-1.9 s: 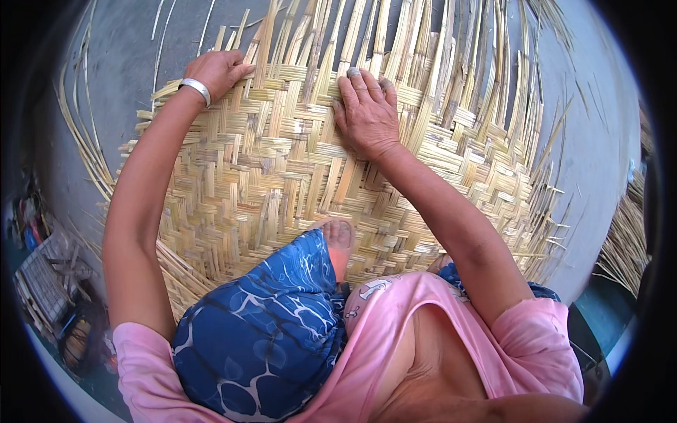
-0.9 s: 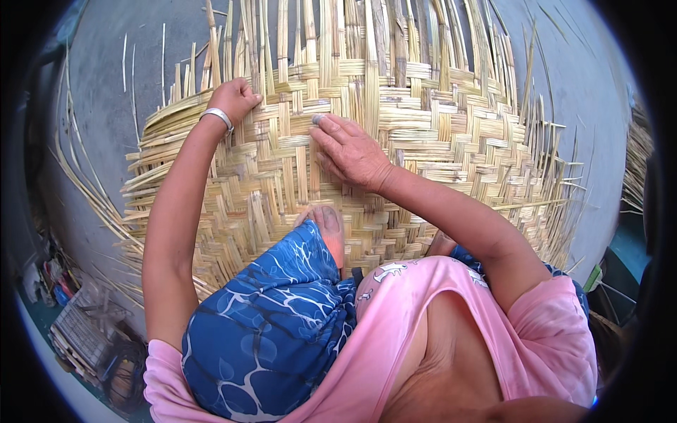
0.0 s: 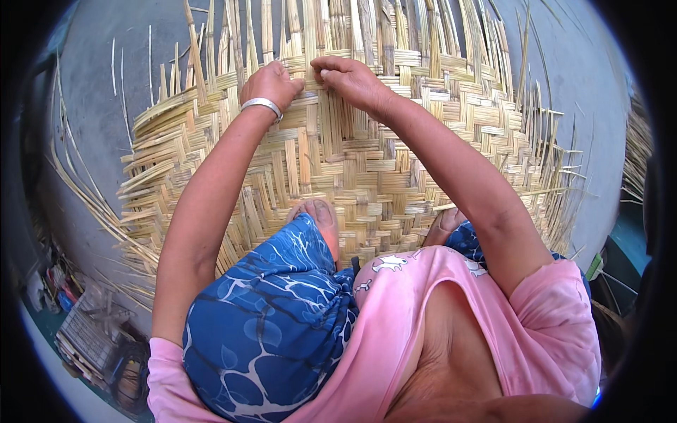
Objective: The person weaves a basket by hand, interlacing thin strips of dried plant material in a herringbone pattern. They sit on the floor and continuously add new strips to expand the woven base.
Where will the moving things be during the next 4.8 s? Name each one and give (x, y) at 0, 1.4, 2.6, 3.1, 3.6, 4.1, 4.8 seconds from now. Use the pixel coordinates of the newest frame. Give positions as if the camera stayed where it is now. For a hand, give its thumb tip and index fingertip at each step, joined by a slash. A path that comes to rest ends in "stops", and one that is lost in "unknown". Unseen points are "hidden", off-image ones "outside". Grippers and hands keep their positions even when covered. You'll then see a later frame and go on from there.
long thin reed strip: (524, 194) (524, 194) (524, 194) (524, 194) (526, 190) (534, 174) (525, 142)
left hand: (299, 83)/(280, 86) (317, 95)/(300, 93) (325, 88)/(299, 89) (310, 89)/(288, 94) (341, 104)/(334, 104) (402, 159)/(387, 170) (344, 134)/(327, 141)
right hand: (323, 74)/(314, 64) (330, 103)/(326, 95) (334, 112)/(332, 95) (493, 158)/(489, 139) (479, 181)/(476, 175) (449, 173)/(455, 167) (454, 126)/(466, 126)

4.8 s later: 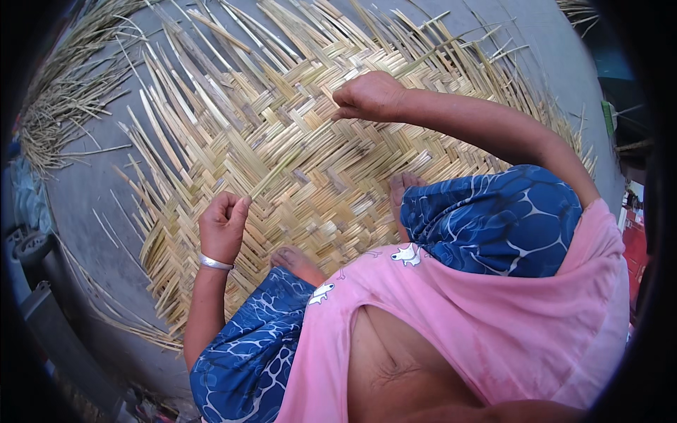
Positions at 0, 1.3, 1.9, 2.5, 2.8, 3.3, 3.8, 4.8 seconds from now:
long thin reed strip: (389, 80) (213, 55) (261, 23) (269, 23) (272, 25) (272, 19) (269, 15) (229, 101)
left hand: (247, 199)/(241, 211) (169, 106)/(160, 88) (184, 86)/(182, 92) (135, 80)/(167, 66) (156, 68)/(177, 65) (186, 52)/(191, 53) (183, 58)/(184, 61) (184, 158)/(185, 150)
right hand: (339, 117)/(355, 105) (310, 51)/(311, 62) (315, 44)/(315, 57) (321, 44)/(322, 57) (323, 46)/(324, 59) (326, 49)/(327, 62) (316, 41)/(315, 54) (265, 78)/(275, 72)

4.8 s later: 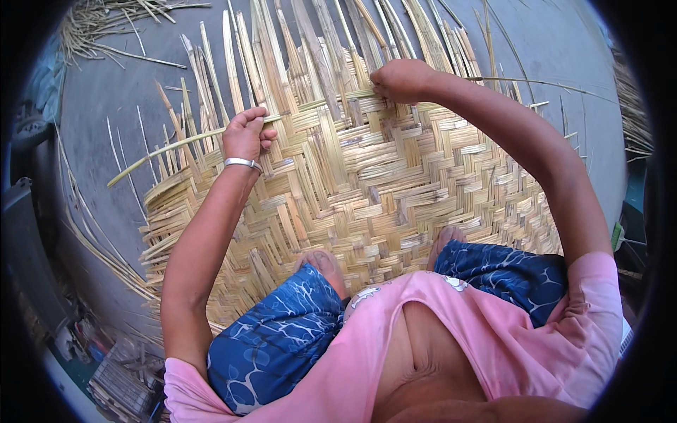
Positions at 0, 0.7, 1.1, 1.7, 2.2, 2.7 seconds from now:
long thin reed strip: (360, 95) (333, 98) (337, 95) (339, 99) (300, 111) (317, 111)
left hand: (260, 119)/(263, 111) (277, 112)/(266, 117) (278, 111)/(258, 124) (276, 116)/(259, 126) (235, 133)/(224, 140) (231, 107)/(232, 102)
right hand: (378, 88)/(387, 87) (360, 88)/(375, 86) (354, 87)/(367, 86) (359, 92)/(367, 89) (270, 127)/(264, 115) (264, 116)/(270, 115)

